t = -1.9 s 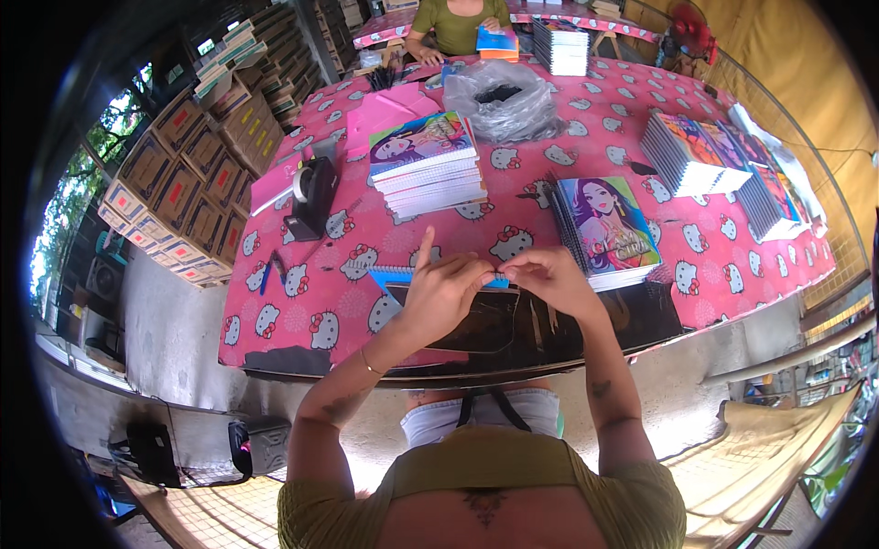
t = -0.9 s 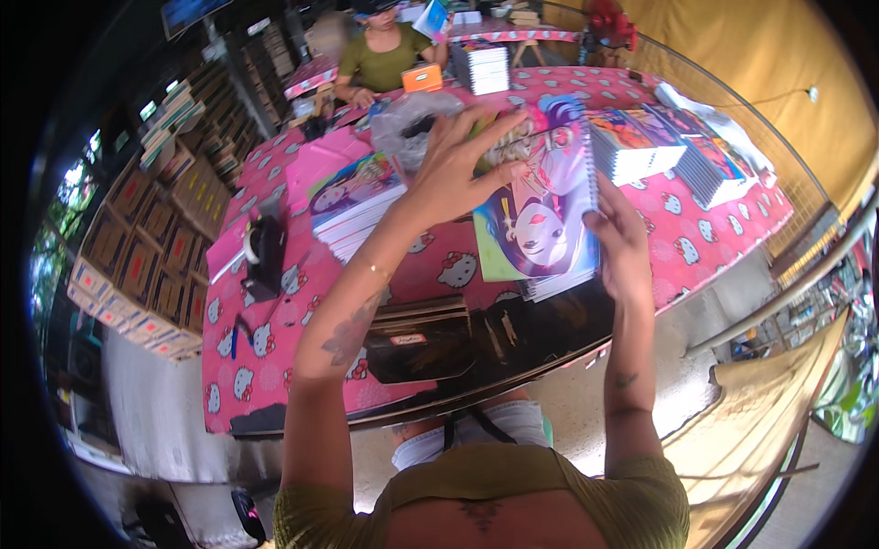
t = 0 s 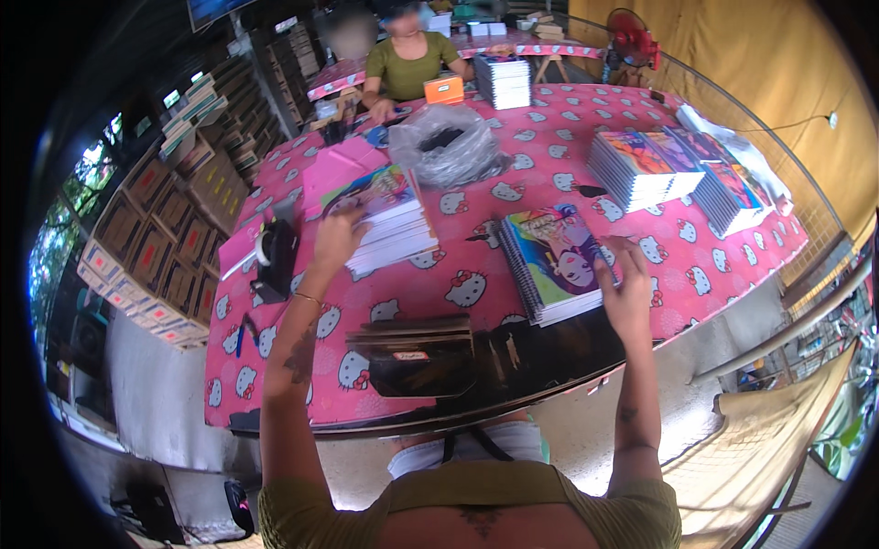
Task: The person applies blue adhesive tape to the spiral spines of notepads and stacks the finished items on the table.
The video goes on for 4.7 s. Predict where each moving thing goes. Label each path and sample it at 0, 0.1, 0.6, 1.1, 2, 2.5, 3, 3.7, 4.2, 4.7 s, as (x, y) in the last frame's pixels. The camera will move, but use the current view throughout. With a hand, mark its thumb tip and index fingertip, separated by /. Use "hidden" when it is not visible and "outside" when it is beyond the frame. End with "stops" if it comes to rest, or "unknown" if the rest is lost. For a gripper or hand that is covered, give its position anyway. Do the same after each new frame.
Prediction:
Glam Girl notebook with blue back: (368, 195) (362, 201) (431, 306) (394, 335) (408, 331) (410, 329) (412, 327) (417, 327) (420, 322) (425, 324)
single black spiral coil: hidden hidden hidden hidden (343, 349) (349, 341) (365, 328) (378, 324) (394, 318) (414, 316)
left hand: (361, 217)/(366, 202) (348, 235)/(353, 223) (396, 292)/(402, 276) (364, 337)/(348, 310) (354, 345)/(349, 334) (359, 337)/(351, 333) (367, 328)/(364, 319) (379, 329)/(366, 314) (413, 369)/(381, 330) (416, 344)/(386, 296)
right hand: (599, 264)/(607, 237) (549, 278)/(551, 248) (471, 327)/(473, 306) (448, 340)/(460, 303) (381, 338)/(377, 323) (378, 330)/(380, 324) (382, 330)/(383, 324) (401, 326)/(396, 319) (414, 323)/(404, 310) (430, 322)/(418, 312)

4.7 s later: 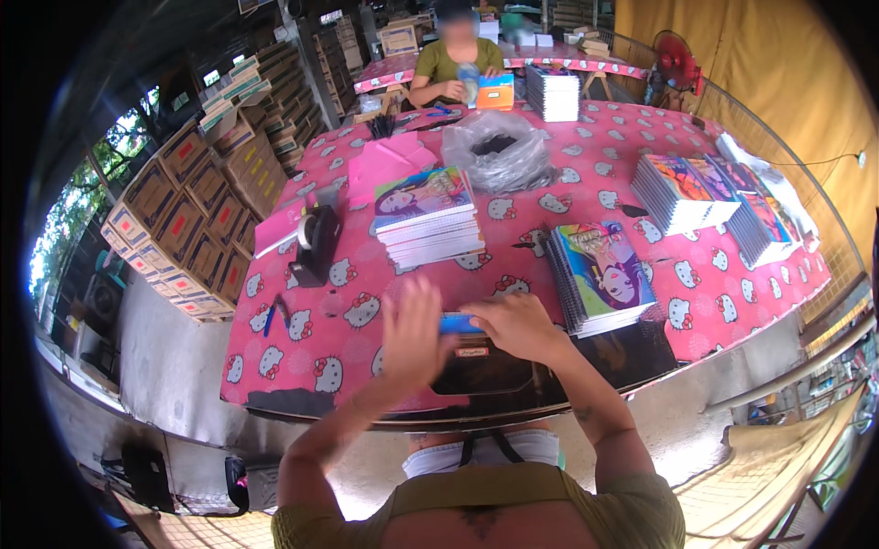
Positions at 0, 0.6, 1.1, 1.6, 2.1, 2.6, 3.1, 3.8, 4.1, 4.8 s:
Glam Girl notebook with blue back: (474, 323) (465, 330) (459, 325) (445, 327) (438, 327) (442, 327) (441, 325) (600, 261) stops
single black spiral coil: (457, 314) (463, 323) (459, 317) (444, 318) (436, 319) (441, 320) (441, 318) hidden hidden hidden
left hand: (455, 342)/(433, 292) (475, 370)/(460, 320) (485, 378)/(469, 324) (491, 370)/(473, 317) (497, 349)/(471, 296) (485, 325)/(478, 300) (475, 333)/(475, 318) (566, 292)/(590, 283) (579, 239)/(553, 248) (373, 198)/(375, 181)
right hand: (474, 322)/(464, 311) (495, 331)/(497, 281) (494, 324)/(501, 301) (491, 335)/(485, 322) (483, 340)/(476, 326) (509, 322)/(501, 311) (506, 316)/(507, 310) (643, 262)/(631, 248) (634, 230)/(613, 235) (534, 354)/(518, 298)

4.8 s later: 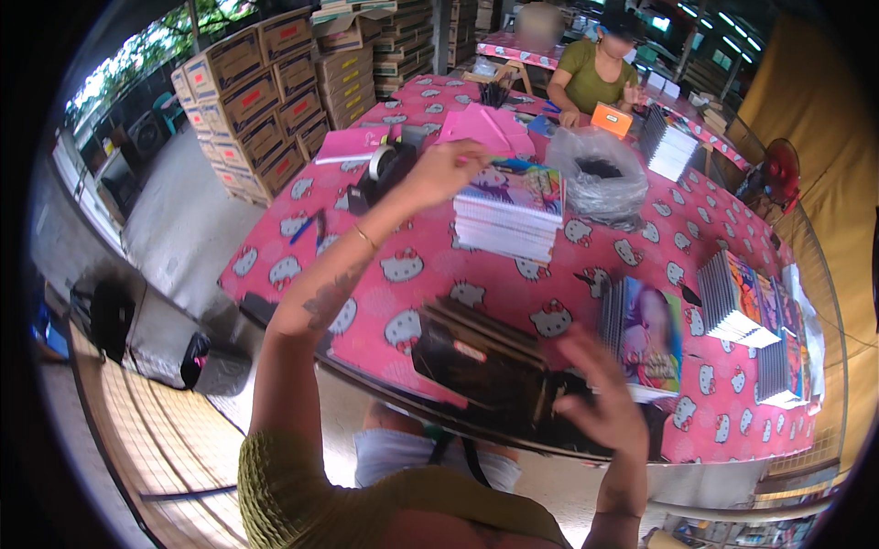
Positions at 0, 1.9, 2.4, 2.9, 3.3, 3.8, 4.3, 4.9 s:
Glam Girl notebook with blue back: (511, 187) (515, 187) (515, 187) (515, 187) (515, 187) (515, 187) (515, 187) (550, 267)
bunch of black spiral coils: hidden (495, 95) (486, 69) (467, 50) (430, 65) (377, 236) (380, 245) (380, 243)
left hand: (474, 166)/(484, 150) (487, 109)/(478, 101) (483, 92)/(476, 79) (466, 68)/(461, 66) (426, 78)/(436, 76) (407, 243)/(420, 252) (442, 246)/(429, 212) (532, 236)/(543, 220)

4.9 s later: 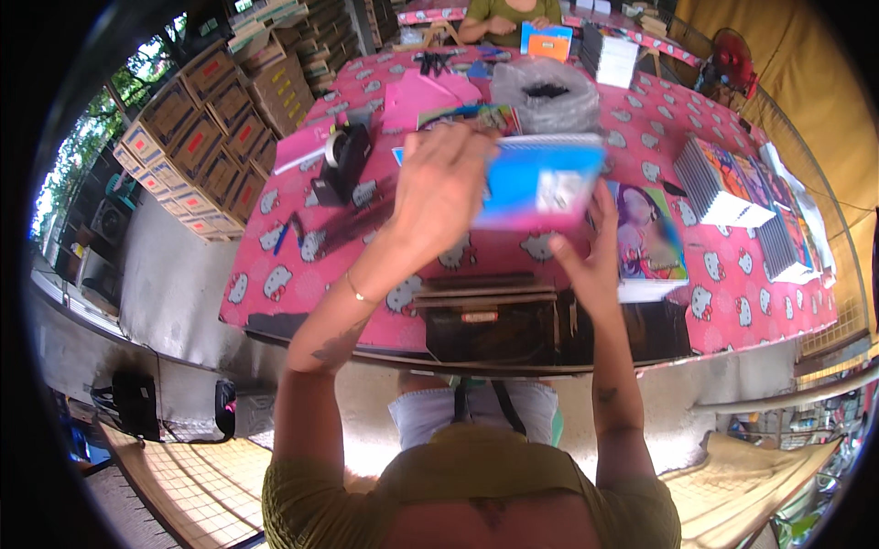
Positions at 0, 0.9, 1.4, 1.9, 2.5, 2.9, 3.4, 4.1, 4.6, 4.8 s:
Glam Girl notebook with blue back: (515, 181) (486, 294) (507, 278) (506, 275) (505, 276) (506, 276) (507, 278) (514, 274) (500, 278) (501, 275)
single black spiral coil: hidden hidden hidden (412, 286) (413, 279) (437, 265) (448, 265) (462, 259) (468, 268) (487, 264)
left hand: (487, 156)/(493, 138) (454, 300)/(444, 265) (377, 208)/(375, 197) (420, 283)/(422, 269) (426, 276)/(421, 266) (438, 277)/(436, 260) (443, 278)/(441, 254) (460, 270)/(448, 249) (486, 315)/(461, 259) (490, 290)/(467, 235)
right hand: (551, 236)/(599, 184) (519, 303)/(544, 262) (542, 285)/(568, 249) (451, 267)/(457, 262) (449, 268)/(454, 263) (456, 276)/(460, 267) (476, 274)/(473, 264) (478, 268)/(477, 262) (500, 280)/(500, 265) (511, 284)/(508, 268)

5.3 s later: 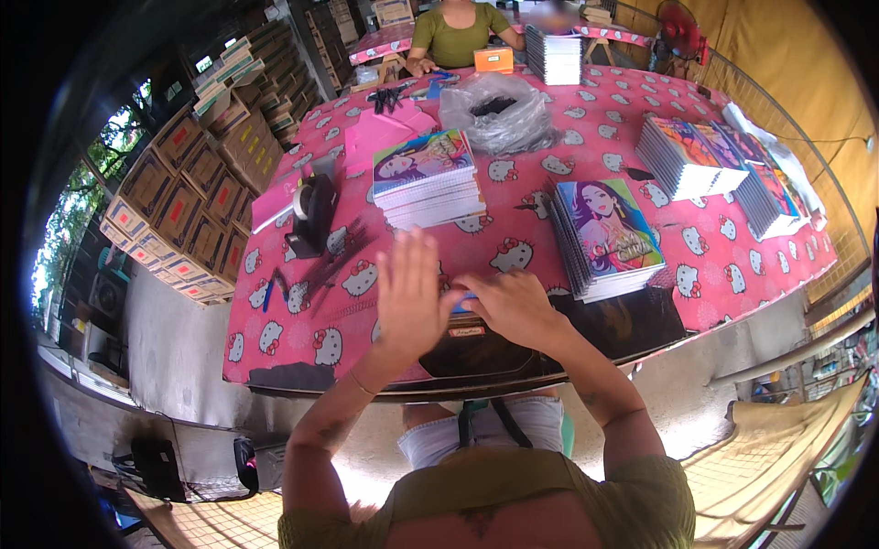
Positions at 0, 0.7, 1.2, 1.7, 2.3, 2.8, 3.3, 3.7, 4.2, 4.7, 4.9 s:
Glam Girl notebook with blue back: (464, 302) (458, 306) (452, 302) (442, 303) (442, 302) (440, 304) (595, 204) (614, 220) (610, 227) stops
Glam Girl notebook with blue back: (422, 159) (422, 159) (422, 159) (422, 159) (422, 159) (422, 159) (422, 159) (422, 159) (417, 158) (476, 270) (479, 273)
single black spiral coil: (457, 291) (455, 298) (449, 293) (440, 293) (440, 294) (437, 297) hidden hidden hidden hidden hidden
left hand: (468, 311)/(435, 260) (486, 328)/(453, 274) (487, 331)/(462, 278) (506, 344)/(485, 286) (503, 325)/(491, 280) (493, 303)/(492, 289) (590, 219)/(587, 152) (601, 196)/(596, 164) (416, 184)/(419, 167) (439, 242)/(452, 224) (440, 264)/(454, 242)
right hand: (469, 306)/(467, 285) (491, 308)/(492, 298) (482, 306)/(485, 296) (484, 310)/(478, 296) (489, 311)/(487, 300) (512, 295)/(509, 289) (588, 271)/(608, 219) (642, 221)/(646, 198) (577, 273)/(589, 238) (520, 288)/(528, 263) (514, 299)/(520, 275)

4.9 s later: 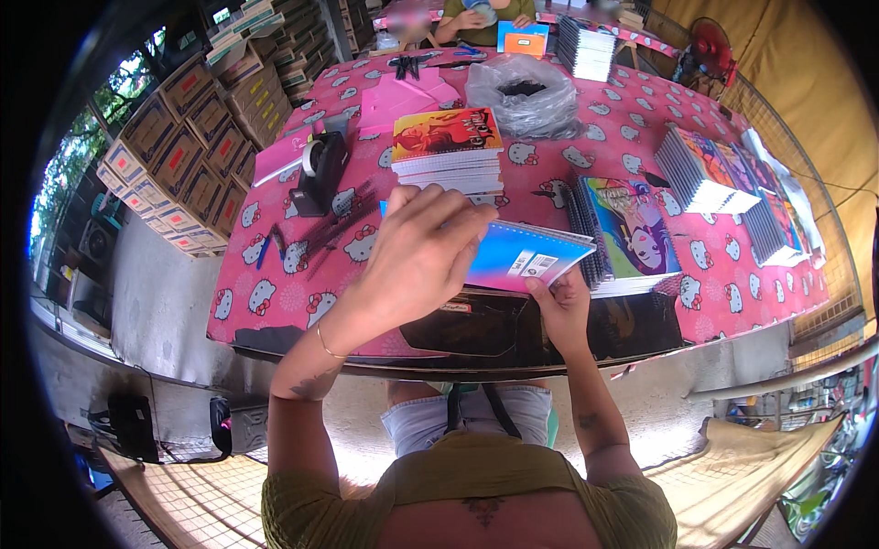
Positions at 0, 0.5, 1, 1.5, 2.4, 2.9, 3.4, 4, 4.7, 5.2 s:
Glam Girl notebook with blue back: (501, 253) (455, 281) (488, 281) (492, 279) (492, 279) (493, 277) (490, 276) (488, 277) (493, 283) (473, 284)
single black spiral coil: hidden hidden hidden (391, 293) (420, 276) (424, 275) (441, 269) (475, 268) (488, 277) (473, 275)
left hand: (469, 237)/(489, 217) (400, 284)/(401, 258) (349, 215)/(343, 204) (404, 290)/(402, 277) (419, 286)/(420, 265) (428, 284)/(423, 269) (463, 309)/(429, 255) (483, 296)/(459, 239) (496, 341)/(487, 294) (494, 308)/(478, 244)
right hand: (528, 283)/(538, 260) (500, 295)/(519, 258) (548, 285)/(572, 242) (432, 277)/(438, 271) (438, 286)/(439, 273) (445, 287)/(443, 275) (459, 275)/(453, 265) (496, 281)/(487, 265) (534, 291)/(542, 248) (506, 288)/(510, 276)

